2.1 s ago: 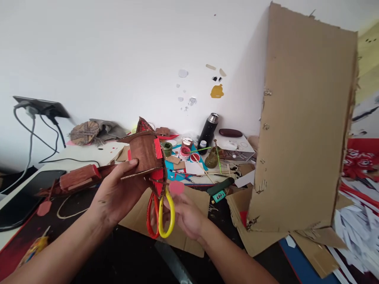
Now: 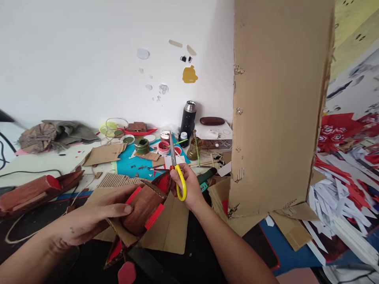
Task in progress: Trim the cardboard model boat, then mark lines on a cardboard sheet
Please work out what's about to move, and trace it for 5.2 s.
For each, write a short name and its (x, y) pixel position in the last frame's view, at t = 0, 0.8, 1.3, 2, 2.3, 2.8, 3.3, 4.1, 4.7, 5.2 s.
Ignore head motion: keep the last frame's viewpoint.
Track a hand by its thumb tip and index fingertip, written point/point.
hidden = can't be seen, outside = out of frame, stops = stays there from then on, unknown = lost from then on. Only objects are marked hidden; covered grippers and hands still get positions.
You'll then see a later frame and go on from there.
brown and red cardboard model boat: (142, 211) (142, 205) (117, 194) (107, 182) (106, 180) (109, 176) (109, 174) (118, 185) stops
scissors with red and yellow handles: hidden (180, 171) (175, 174) (165, 184) (162, 187) (163, 185) (161, 189) stops
left hand: (136, 202)/(147, 185) (123, 220)/(146, 196) (113, 207)/(120, 196) (102, 197)/(111, 178) (104, 198)/(110, 177) (96, 191)/(106, 168) (95, 188)/(108, 170) (102, 197)/(112, 176) (105, 200)/(113, 181) (107, 197)/(117, 181)

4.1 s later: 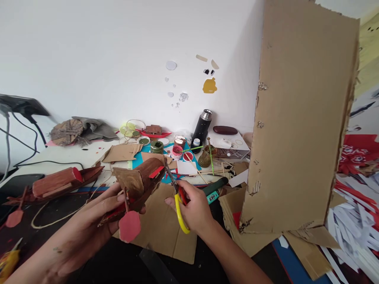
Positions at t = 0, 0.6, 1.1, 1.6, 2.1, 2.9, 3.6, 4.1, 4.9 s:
left hand: (131, 194)/(132, 175) (134, 198)/(133, 180) (134, 195)/(136, 180) (139, 193)/(137, 178) (143, 191)/(141, 179) (133, 198)/(130, 186) (132, 196)/(133, 186) (131, 198)/(137, 182) (128, 200)/(134, 183)
right hand: (167, 198)/(172, 186) (168, 197)/(172, 187) (169, 197)/(173, 190) (173, 194)/(175, 196) (179, 198)/(174, 196) (168, 201)/(174, 200) (168, 201)/(174, 198) (168, 201)/(173, 199) (163, 209)/(168, 201)

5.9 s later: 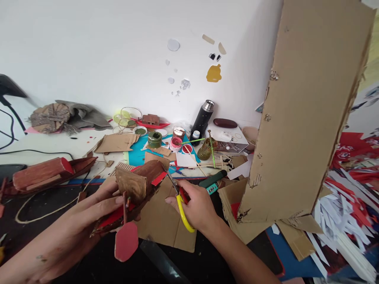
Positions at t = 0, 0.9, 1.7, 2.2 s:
left hand: (130, 204)/(133, 173) (127, 210)/(132, 173) (130, 184)/(133, 175) unknown
right hand: (166, 197)/(174, 194) (168, 196)/(175, 194) (174, 191)/(174, 193) (174, 189)/(172, 191)

